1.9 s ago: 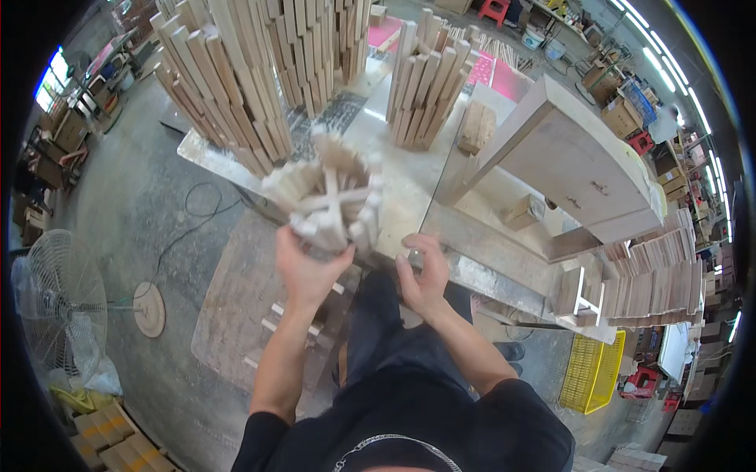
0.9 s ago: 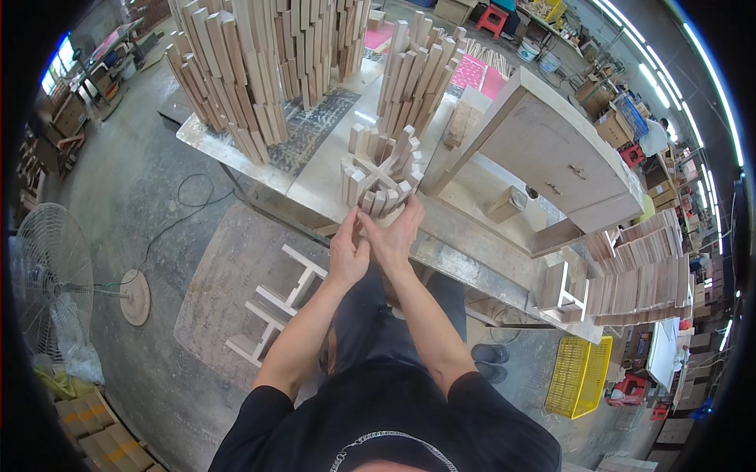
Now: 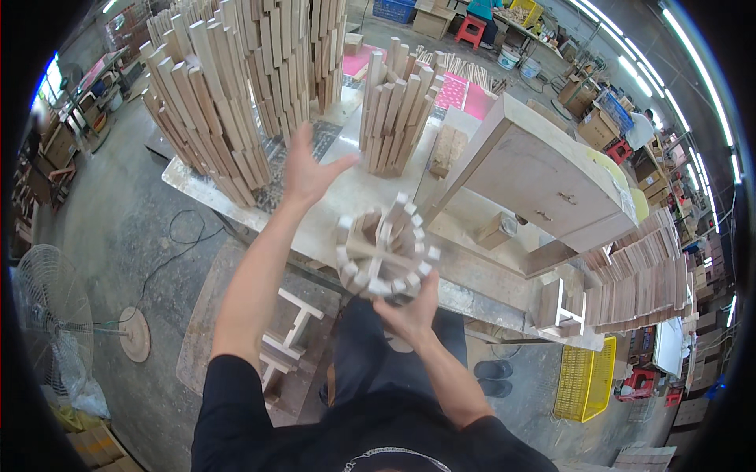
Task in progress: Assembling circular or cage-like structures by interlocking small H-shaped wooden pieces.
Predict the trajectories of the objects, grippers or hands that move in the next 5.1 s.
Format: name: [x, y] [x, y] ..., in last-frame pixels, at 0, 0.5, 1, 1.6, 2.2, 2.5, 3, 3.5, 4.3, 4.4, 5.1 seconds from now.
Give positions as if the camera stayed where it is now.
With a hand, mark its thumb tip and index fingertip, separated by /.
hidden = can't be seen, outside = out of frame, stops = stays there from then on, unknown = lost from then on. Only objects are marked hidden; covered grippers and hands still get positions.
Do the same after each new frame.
ring bundle of nested wooden crosses: [383, 250] [387, 281] [389, 277] [388, 277] [392, 279] [390, 279] [389, 280] [439, 252] [441, 16] [438, 17] [441, 30]
left hand: [351, 156]/[310, 123] [414, 116]/[354, 82] [411, 120]/[354, 83] [407, 124]/[359, 94] [406, 124]/[368, 97] [406, 123]/[366, 97] [401, 128]/[363, 103] [412, 126]/[374, 105] [407, 139]/[370, 117] [408, 139]/[369, 118] [410, 149]/[374, 128]
right hand: [378, 295]/[416, 263] [392, 321]/[430, 286] [395, 318]/[432, 281] [394, 319]/[429, 280] [396, 321]/[434, 283] [396, 322]/[434, 283] [397, 322]/[432, 283] [436, 323]/[485, 259] [451, 30]/[483, 22] [445, 36]/[480, 30] [440, 52]/[482, 50]

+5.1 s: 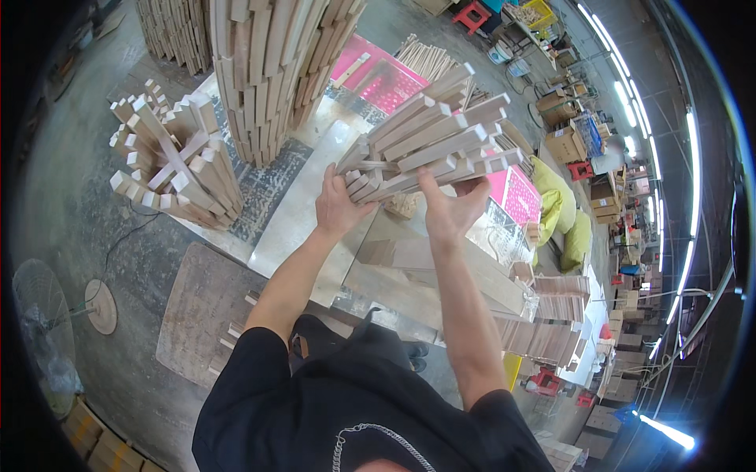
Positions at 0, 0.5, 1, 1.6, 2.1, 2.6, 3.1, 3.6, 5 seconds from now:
ring bundle of nested wooden crosses: [437, 132] [435, 129] [424, 138] [430, 133] [422, 137] [412, 133] [402, 121] [395, 125] [288, 182]
left hand: [372, 205]/[343, 180] [374, 206]/[345, 182] [376, 203]/[347, 179] [393, 185]/[393, 158] [407, 193]/[383, 145] [409, 185]/[376, 142] [401, 169]/[366, 127] [391, 173]/[360, 130] [293, 191]/[254, 150]
right hand: [424, 169]/[466, 164] [414, 154]/[460, 162] [402, 149]/[451, 164] [391, 161]/[436, 172] [416, 203]/[423, 177] [411, 204]/[418, 181] [353, 233]/[384, 210] [343, 213]/[371, 194] [428, 184]/[417, 165]

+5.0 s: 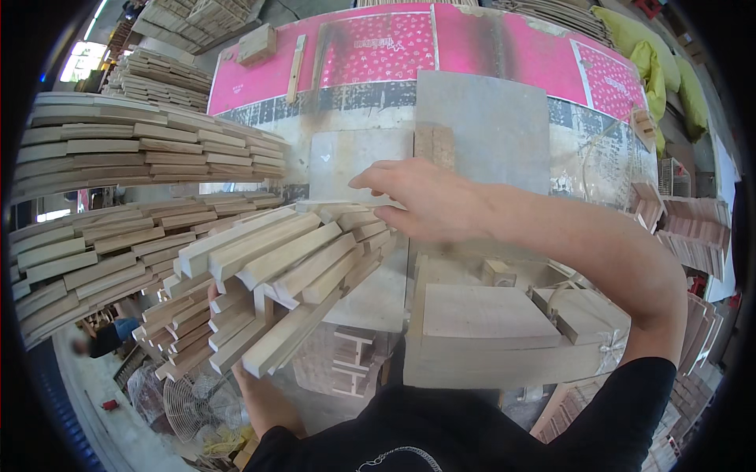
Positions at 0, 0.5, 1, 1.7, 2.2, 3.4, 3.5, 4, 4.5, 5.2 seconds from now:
ring bundle of nested wooden crosses: [262, 283] [274, 296] [278, 298] [269, 313] [268, 326] [279, 306] [279, 303] [275, 295] [264, 311] [310, 258]
left hand: [259, 302]/[223, 275] [239, 296]/[219, 277] [247, 323]/[216, 293] [290, 325]/[245, 278] [289, 309]/[248, 261] [296, 309]/[257, 249] [296, 307]/[259, 245] [298, 301]/[269, 232] [319, 321]/[260, 240] [368, 294]/[292, 236]
right hand: [393, 210]/[364, 190] [373, 255]/[333, 216] [337, 225]/[318, 215] [365, 257]/[336, 227] [376, 292]/[345, 227] [392, 284]/[360, 245] [391, 285]/[361, 245] [387, 291]/[354, 255] [346, 365]/[241, 230] [364, 360]/[265, 303]

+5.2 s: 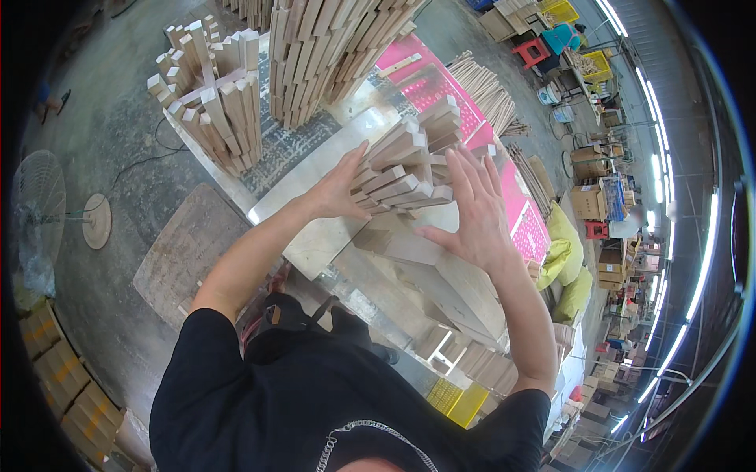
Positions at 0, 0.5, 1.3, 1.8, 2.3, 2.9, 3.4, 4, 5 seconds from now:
ring bundle of nested wooden crosses: [423, 159] [406, 217] stops
H-shaped wooden piece: hidden hidden hidden [213, 318] [200, 286] [158, 280] [205, 323] [393, 392] [378, 343]
H-shaped wooden piece: hidden hidden [447, 355] [447, 355] [447, 355] [445, 342] [471, 371] [391, 360] [371, 327]
left hand: [367, 217]/[363, 139] [330, 216]/[321, 181] [318, 176]/[318, 177] [239, 300]/[231, 290] [190, 301]/[184, 291] [164, 300]/[158, 295] [203, 322]/[206, 313] [374, 388]/[381, 383] [363, 337]/[362, 336]
right hand: [421, 231]/[451, 152] [360, 332]/[372, 300] [338, 340]/[341, 327] [388, 364]/[390, 369] [445, 378]/[446, 380] [450, 357]/[455, 352] [451, 379]/[452, 377] [381, 385]/[392, 371] [373, 348]/[373, 344]

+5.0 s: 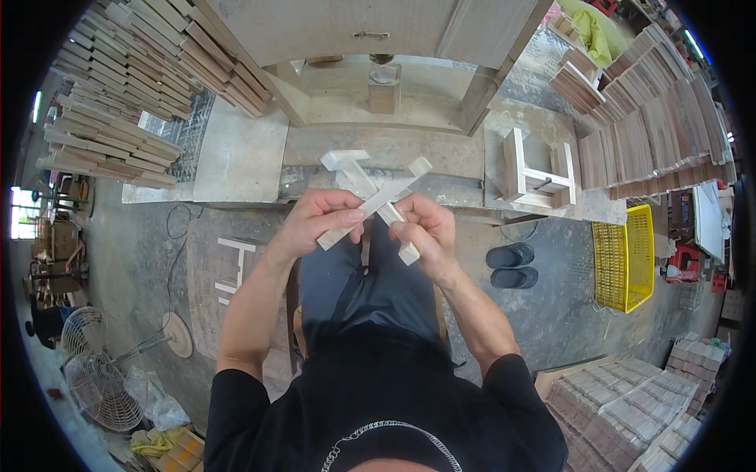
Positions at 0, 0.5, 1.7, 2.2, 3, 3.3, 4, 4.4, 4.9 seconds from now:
H-shaped wooden piece: [376, 203] [370, 121] [365, 75] [353, 71] [320, 148] [249, 169] [238, 162] stops
H-shaped wooden piece: [377, 198] [377, 127] [388, 78] [373, 77] [334, 155] [253, 171] [235, 162] stops
left hand: [357, 215]/[365, 218] [329, 133]/[353, 136] [367, 80]/[358, 76] [341, 77]/[343, 78] [315, 174]/[314, 165] [244, 187]/[257, 191] [180, 123]/[183, 122] [214, 63]/[234, 66] [219, 50]/[250, 51]
right hand: [396, 225]/[392, 219] [391, 141]/[387, 147] [517, 292]/[510, 294] [493, 282]/[491, 287] [479, 255]/[478, 261] [450, 232]/[453, 236] [430, 223]/[428, 226] [295, 113]/[299, 109] [277, 65]/[290, 63]

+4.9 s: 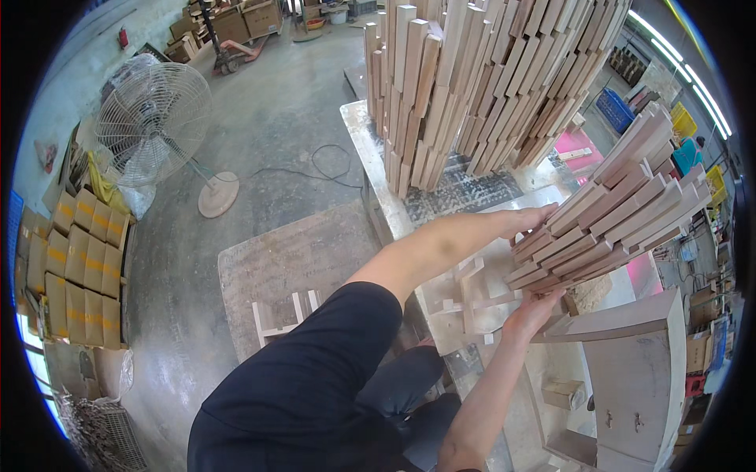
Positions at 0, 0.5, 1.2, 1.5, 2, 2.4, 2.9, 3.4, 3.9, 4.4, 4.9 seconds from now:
ring bundle of nested wooden crosses: [638, 189] [639, 171] [660, 203] [660, 203] [660, 203] [660, 203] [660, 203] hidden hidden hidden hidden
left hand: [561, 204]/[558, 223] [554, 195]/[552, 212] [446, 210]/[452, 199] [370, 285]/[378, 264] [436, 448]/[442, 441] outside [445, 466]/[449, 465] [442, 443]/[441, 444] [441, 461]/[450, 459] [438, 463]/[442, 464] [435, 470]/[434, 469]
right hand: [564, 287]/[561, 280] [571, 273]/[566, 262] [517, 351]/[519, 337] [470, 455]/[472, 458] outside outside/[435, 470] outside/[455, 459] outside/[464, 458] outside/[446, 460] outside/[442, 464] outside/[440, 463]

